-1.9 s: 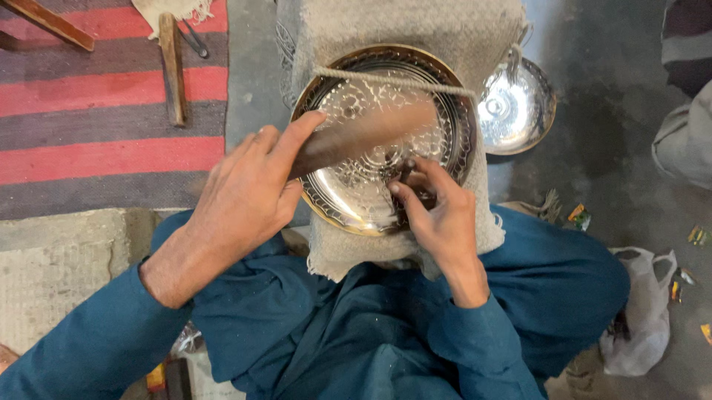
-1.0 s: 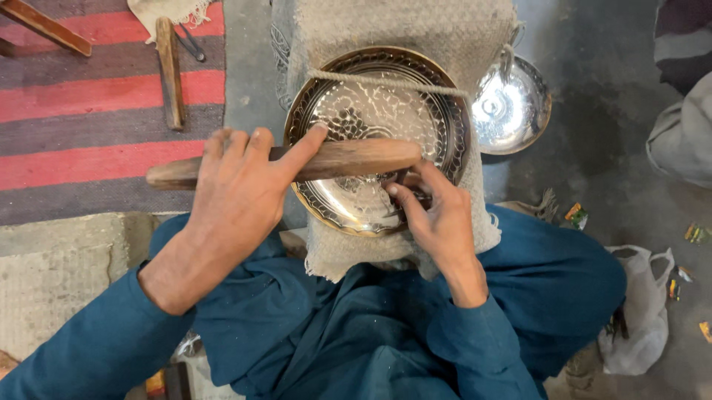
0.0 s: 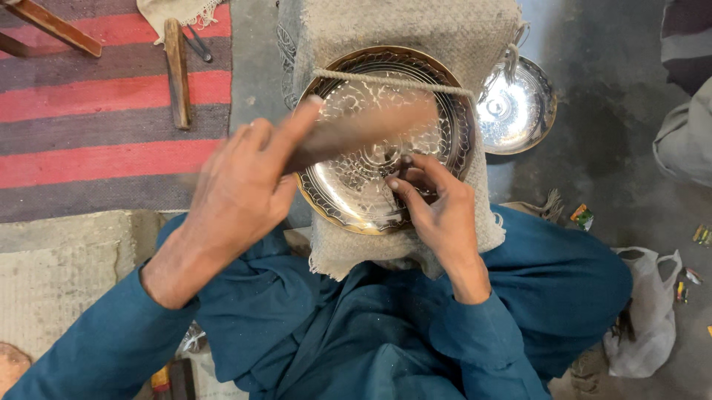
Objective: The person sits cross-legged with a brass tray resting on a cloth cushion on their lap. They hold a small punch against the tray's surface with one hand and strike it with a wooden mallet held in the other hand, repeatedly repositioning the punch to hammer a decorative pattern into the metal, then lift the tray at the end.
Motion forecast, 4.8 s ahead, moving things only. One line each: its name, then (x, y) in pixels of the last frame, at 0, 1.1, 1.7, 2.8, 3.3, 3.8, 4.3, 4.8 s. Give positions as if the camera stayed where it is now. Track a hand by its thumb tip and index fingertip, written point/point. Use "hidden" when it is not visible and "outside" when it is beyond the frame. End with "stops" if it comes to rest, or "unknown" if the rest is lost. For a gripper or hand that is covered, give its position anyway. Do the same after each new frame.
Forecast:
wooden mallet stick: (314, 144) (326, 151) (325, 168) (297, 203) (300, 190) (302, 203) (303, 186) (297, 198)
small dark metal punch: (403, 169) (417, 180) (432, 170) (390, 168) stops
left hand: (290, 174)/(311, 102) (305, 176)/(345, 110) (288, 210)/(309, 141) (284, 232)/(291, 173) (294, 227)/(290, 158) (285, 225)/(302, 164) (296, 226)/(286, 158) (280, 222)/(293, 158)
right hand: (397, 183)/(405, 161) (406, 188)/(415, 169) (426, 178)/(428, 157) (391, 189)/(393, 166) (392, 188)/(387, 160) stops

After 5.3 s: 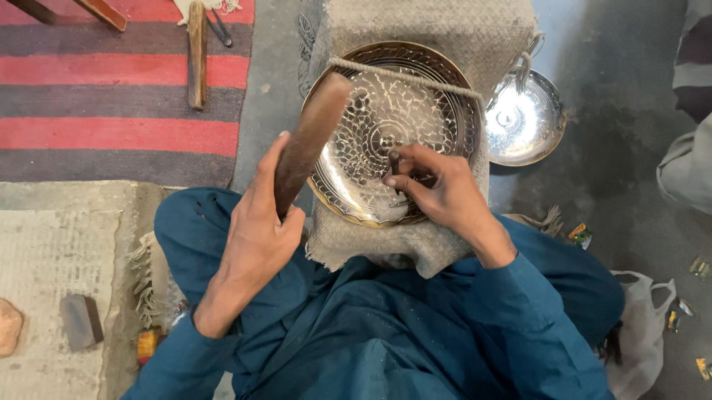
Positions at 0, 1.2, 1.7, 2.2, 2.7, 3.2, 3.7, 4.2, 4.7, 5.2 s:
wooden mallet stick: (291, 176) (295, 190) (301, 238) (294, 220) (306, 221) (296, 217) (307, 217) (294, 213) (301, 214) (300, 215)
small dark metal punch: (394, 164) (400, 156) (386, 177) stops
left hand: (294, 207)/(282, 134) (282, 223)/(286, 159) (312, 258)/(295, 202) (306, 247)/(280, 188) (296, 247)/(296, 191) (301, 241)/(279, 183) (298, 244)/(298, 187) (302, 234)/(277, 177) (302, 239)/(287, 179) (291, 238)/(291, 183)
right hand: (393, 181)/(392, 155) (397, 172)/(393, 150) (394, 192)/(378, 162) (395, 191)/(379, 163) (393, 191)/(380, 164) (391, 194)/(380, 169) (393, 194)/(394, 178) (397, 190)/(380, 166) (395, 190)/(383, 160) (394, 191)/(381, 171)

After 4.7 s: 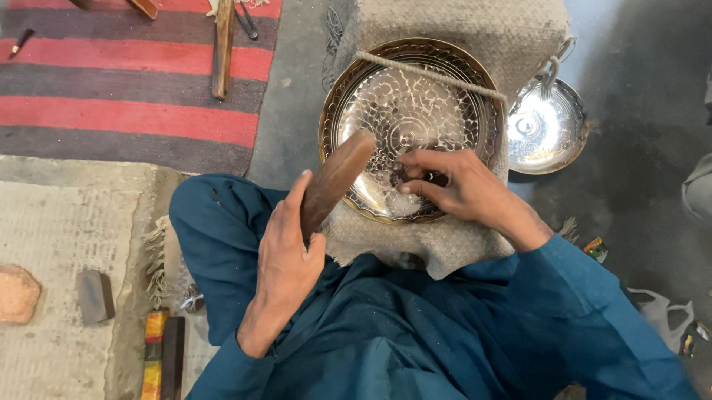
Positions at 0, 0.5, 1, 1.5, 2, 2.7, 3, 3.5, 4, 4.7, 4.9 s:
wooden mallet stick: (315, 207) (313, 207) (262, 238) (306, 326) (313, 317) (313, 317) (313, 317) (271, 298) (260, 181) (340, 108) (341, 101)
small dark metal punch: (399, 174) (397, 177) (471, 157) (514, 137) (558, 117) (558, 119) (556, 184) (471, 160) (442, 156) (438, 157) (436, 158)
left hand: (313, 233)/(303, 171) (302, 231)/(306, 175) (282, 257)/(262, 215) (322, 330)/(319, 279) (342, 202)/(322, 172) (336, 129)/(338, 90) (315, 270)/(300, 273) (282, 290)/(284, 277) (278, 218)/(275, 189) (323, 150)/(343, 93) (322, 136)/(356, 79)
right hand: (408, 190)/(399, 159) (408, 190)/(396, 170) (449, 165)/(447, 152) (425, 203)/(437, 175) (538, 91)/(541, 126) (535, 116)/(533, 122) (548, 188)/(549, 177) (458, 163)/(478, 144) (429, 162)/(441, 149) (423, 165)/(441, 145) (420, 164)/(439, 144)

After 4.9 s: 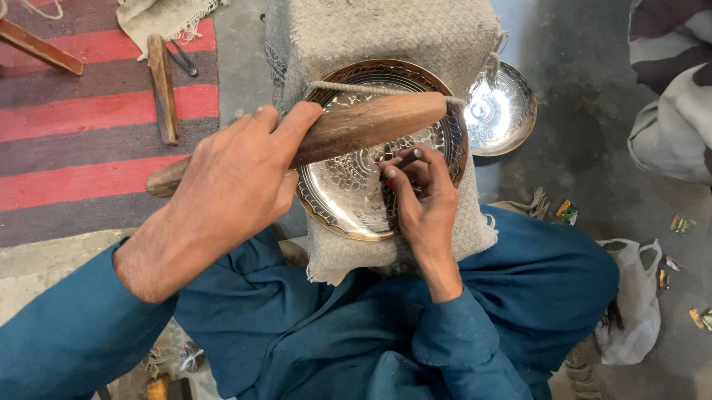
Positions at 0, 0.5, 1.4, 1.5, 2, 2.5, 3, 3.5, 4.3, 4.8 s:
wooden mallet stick: (306, 141) (317, 130) (296, 129) (276, 131) (307, 125) (275, 119) (328, 115) (291, 108) (308, 120) (288, 129)
left hand: (290, 167)/(313, 107) (294, 156)/(334, 86) (283, 141)/(329, 91) (284, 136)/(330, 93) (284, 141)/(328, 85) (276, 115)/(333, 78) (291, 143)/(337, 72) (293, 113)/(354, 69) (279, 144)/(326, 79) (284, 132)/(334, 90)

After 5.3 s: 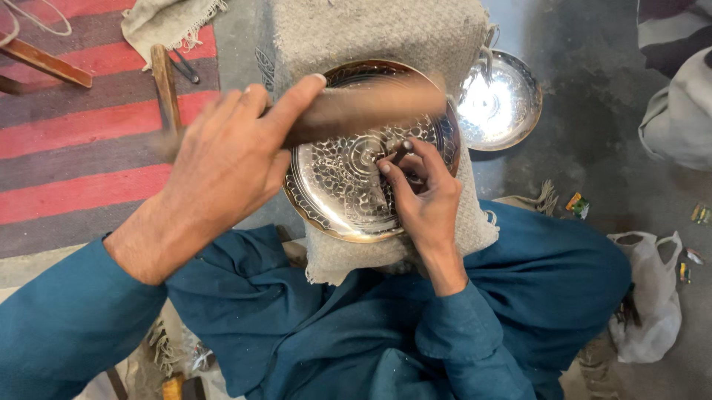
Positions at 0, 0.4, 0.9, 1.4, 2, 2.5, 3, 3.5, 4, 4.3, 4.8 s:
wooden mallet stick: (306, 120) (307, 119) (265, 126) (308, 112) (301, 112) (298, 126) (315, 108) (297, 125) (264, 129) (303, 112) (265, 124)
left hand: (279, 151)/(314, 82) (278, 150)/(314, 81) (266, 124)/(318, 84) (272, 143)/(311, 73) (274, 133)/(324, 70) (276, 159)/(293, 99) (288, 146)/(313, 63) (278, 139)/(321, 82) (274, 132)/(318, 82) (276, 149)/(300, 76) (262, 123)/(315, 79)

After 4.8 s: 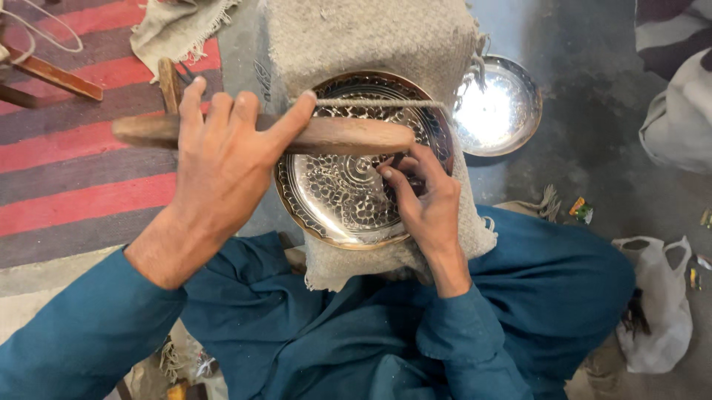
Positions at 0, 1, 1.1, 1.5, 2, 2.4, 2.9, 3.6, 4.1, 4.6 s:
wooden mallet stick: (264, 134) (266, 127) (314, 108) (289, 137) (295, 172) (301, 175) (297, 155) (278, 156) (290, 147) (270, 156)
small dark metal punch: (395, 161) (398, 157) (398, 155) (449, 148) (408, 154) (404, 165) (401, 161) (396, 164) stops
left hand: (261, 133)/(311, 90) (272, 126)/(322, 85) (276, 143)/(307, 75) (267, 174)/(278, 107) (290, 207)/(293, 141) (290, 208)/(295, 147) (280, 186)/(303, 116) (271, 160)/(317, 113) (275, 163)/(309, 106) (260, 155)/(311, 112)
right hand: (388, 171)/(399, 145) (389, 166)/(397, 149) (387, 166)/(394, 145) (431, 152)/(444, 132) (399, 168)/(404, 140) (394, 176)/(402, 152) stops

